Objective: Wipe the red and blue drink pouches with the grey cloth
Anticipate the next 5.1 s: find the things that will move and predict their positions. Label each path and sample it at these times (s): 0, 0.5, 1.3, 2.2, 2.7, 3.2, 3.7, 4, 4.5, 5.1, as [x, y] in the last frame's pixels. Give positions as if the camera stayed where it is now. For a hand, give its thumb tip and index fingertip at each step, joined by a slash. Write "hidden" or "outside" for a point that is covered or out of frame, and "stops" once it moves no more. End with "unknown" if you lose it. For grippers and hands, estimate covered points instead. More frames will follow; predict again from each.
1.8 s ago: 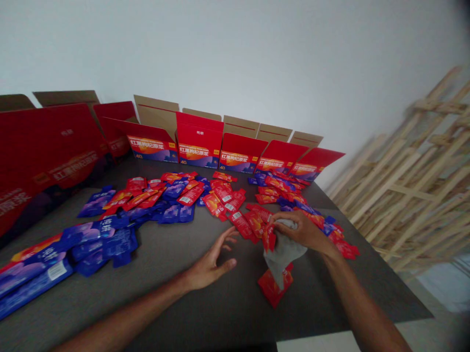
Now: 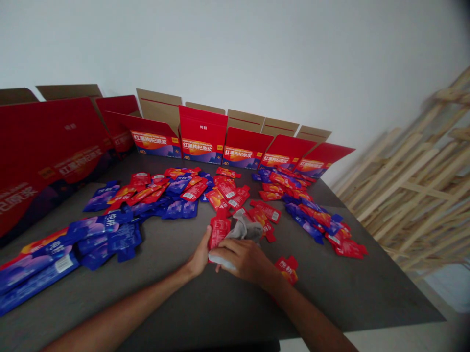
grey cloth: [239, 235] [248, 228] [251, 226] [251, 230] [250, 232] [248, 235] [249, 232] [247, 227] [252, 229] [255, 229]
red drink pouch: [219, 237] [223, 248] [221, 240] [219, 237] [222, 243] [217, 235] [227, 233] [230, 232] stops
left hand: [213, 225]/[228, 251] [217, 231]/[235, 261] [214, 226]/[232, 253] [212, 225]/[228, 243] [217, 226]/[235, 247] [209, 222]/[229, 232] [230, 232]/[229, 225] [227, 234]/[229, 218] [225, 229]/[236, 223] [223, 230]/[229, 217]
right hand: [217, 267]/[210, 255] [229, 244]/[221, 236] [232, 249]/[223, 241] [232, 256]/[223, 249] [238, 239]/[231, 231] [236, 247]/[229, 239] [253, 225]/[248, 218] [237, 236]/[228, 229] [230, 247]/[222, 240] [229, 250]/[221, 243]

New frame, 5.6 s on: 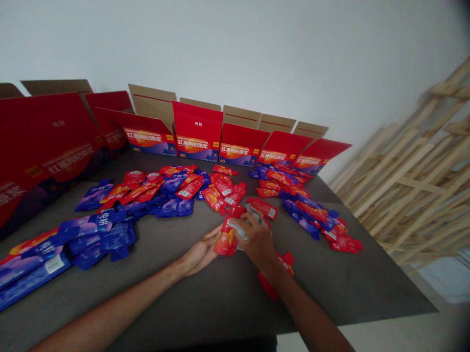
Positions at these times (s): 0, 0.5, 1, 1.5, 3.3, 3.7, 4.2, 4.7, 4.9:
grey cloth: [245, 225] [249, 226] [249, 226] [243, 227] [293, 202] [286, 211] [280, 251] [274, 247] [262, 242]
red drink pouch: [228, 236] [224, 227] [224, 226] [227, 232] hidden hidden hidden hidden hidden
red drink pouch: hidden hidden hidden hidden [254, 220] [254, 220] [254, 220] [242, 222] [237, 221]
left hand: [223, 233]/[233, 221] [219, 228]/[224, 214] [219, 228]/[225, 214] [220, 229]/[228, 216] [216, 224]/[229, 219] [219, 227]/[234, 225] [235, 256]/[246, 262] [228, 237]/[237, 242] [219, 223]/[235, 236]
right hand: [237, 229]/[230, 221] [227, 245]/[219, 237] [228, 243]/[220, 236] [236, 229]/[231, 220] [299, 177]/[301, 179] [288, 180]/[285, 178] [259, 220]/[267, 219] [256, 215]/[256, 216] [249, 215]/[248, 215]

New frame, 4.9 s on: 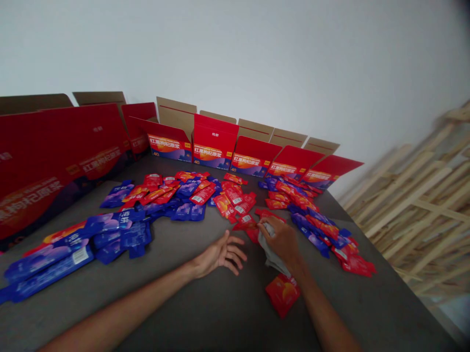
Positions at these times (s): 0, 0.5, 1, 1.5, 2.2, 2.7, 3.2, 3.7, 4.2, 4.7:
grey cloth: [272, 254] [261, 245] [265, 240] [254, 241] [257, 240] [260, 240] [259, 244] [259, 238] [259, 242] [255, 247]
red drink pouch: [251, 230] [240, 237] stops
left hand: [231, 230]/[245, 245] [234, 240]/[242, 236] [237, 242]/[243, 230] [228, 235]/[238, 228] [228, 237]/[239, 230] [229, 236]/[237, 228] [236, 239]/[238, 225] stops
right hand: [260, 225]/[259, 225] [250, 240]/[248, 237] [267, 228]/[265, 222] [236, 254]/[230, 247] [235, 258]/[228, 251] [246, 245]/[238, 237] [252, 237]/[245, 229] [249, 245]/[241, 238] [251, 240]/[244, 232] [249, 245]/[241, 238]

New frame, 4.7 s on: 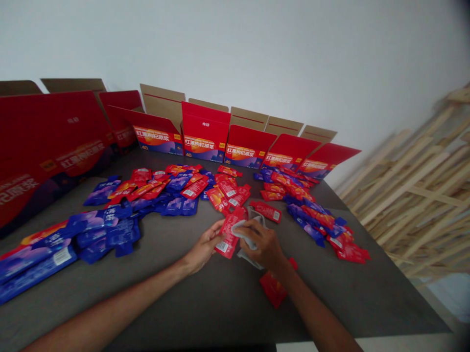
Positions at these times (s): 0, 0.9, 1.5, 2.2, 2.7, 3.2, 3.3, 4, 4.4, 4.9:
red drink pouch: [230, 235] [221, 235] [223, 241] [222, 246] [226, 249] [225, 240] [226, 246] [224, 237] [228, 245] [219, 231]
left hand: [229, 235]/[231, 222] [217, 227]/[229, 236] [222, 233]/[232, 242] [219, 229]/[233, 256] [220, 231]/[236, 264] [222, 231]/[232, 256] [224, 233]/[233, 260] [220, 229]/[230, 252] [223, 232]/[234, 259] [213, 223]/[224, 244]
right hand: [242, 238]/[234, 232] [237, 242]/[229, 236] [228, 256]/[220, 250] [229, 253]/[220, 246] [241, 236]/[233, 228] [225, 262]/[217, 256] [230, 252]/[221, 245] [229, 262]/[220, 254] [242, 235]/[234, 226] [234, 254]/[224, 249]

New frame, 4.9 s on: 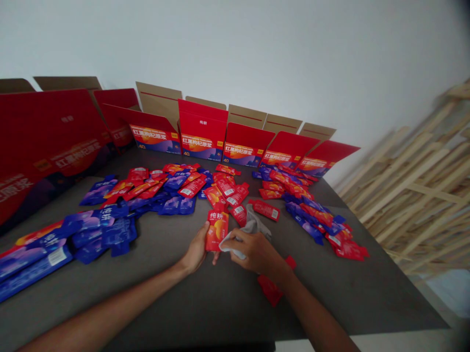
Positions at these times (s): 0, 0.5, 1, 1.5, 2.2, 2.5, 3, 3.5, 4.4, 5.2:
grey cloth: [246, 233] [250, 238] [244, 236] [248, 237] [253, 247] [256, 261] [293, 196] [293, 197] [296, 226] [252, 250]
red drink pouch: [217, 230] [225, 240] [217, 232] [222, 237] [223, 236] [229, 238] hidden hidden hidden hidden
red drink pouch: [264, 209] [264, 209] [264, 209] [264, 209] [264, 209] [264, 209] [264, 209] [264, 209] [270, 204] [218, 230]
left hand: [210, 222]/[222, 243] [219, 229]/[230, 247] [211, 222]/[221, 241] [217, 228]/[227, 239] [217, 229]/[227, 229] [217, 232]/[228, 225] [217, 231]/[229, 222] [218, 232]/[229, 224] [224, 236]/[237, 230] [215, 221]/[226, 217]
right hand: [232, 253]/[222, 248] [242, 233]/[234, 225] [233, 251]/[225, 247] [239, 239]/[229, 233] [237, 232]/[237, 231] [237, 238]/[243, 247] [299, 172]/[294, 176] [292, 177]/[291, 180] [274, 207]/[277, 211] [242, 207]/[240, 212]

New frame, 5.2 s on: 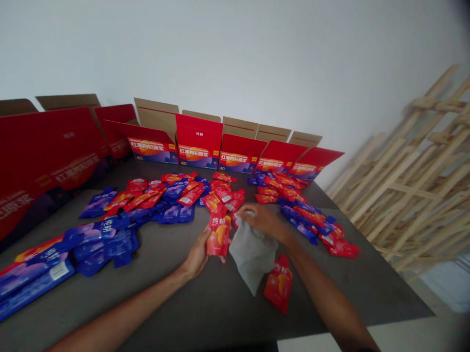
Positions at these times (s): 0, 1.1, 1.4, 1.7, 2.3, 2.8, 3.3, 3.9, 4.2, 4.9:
grey cloth: [251, 253] [236, 220] [237, 218] [233, 232] [236, 218] [237, 217] [235, 227] [231, 230] [224, 229] [229, 228]
red drink pouch: [219, 235] [218, 240] [221, 242] [215, 233] [217, 236] [217, 235] [215, 232] [213, 238] [210, 244] [211, 236]
left hand: [215, 227]/[225, 223] [209, 227]/[229, 233] [211, 229]/[230, 238] [207, 227]/[223, 231] [208, 225]/[225, 233] [210, 224]/[223, 231] [210, 223]/[221, 226] [214, 227]/[222, 232] [208, 225]/[219, 249] [209, 223]/[222, 233]
right hand: [239, 212]/[238, 218] [222, 229]/[217, 223] [225, 226]/[220, 218] [214, 256]/[209, 249] [224, 233]/[218, 227] [225, 230]/[221, 223] [226, 248]/[218, 245] [220, 231]/[214, 226] [214, 238]/[207, 231] [214, 252]/[205, 244]

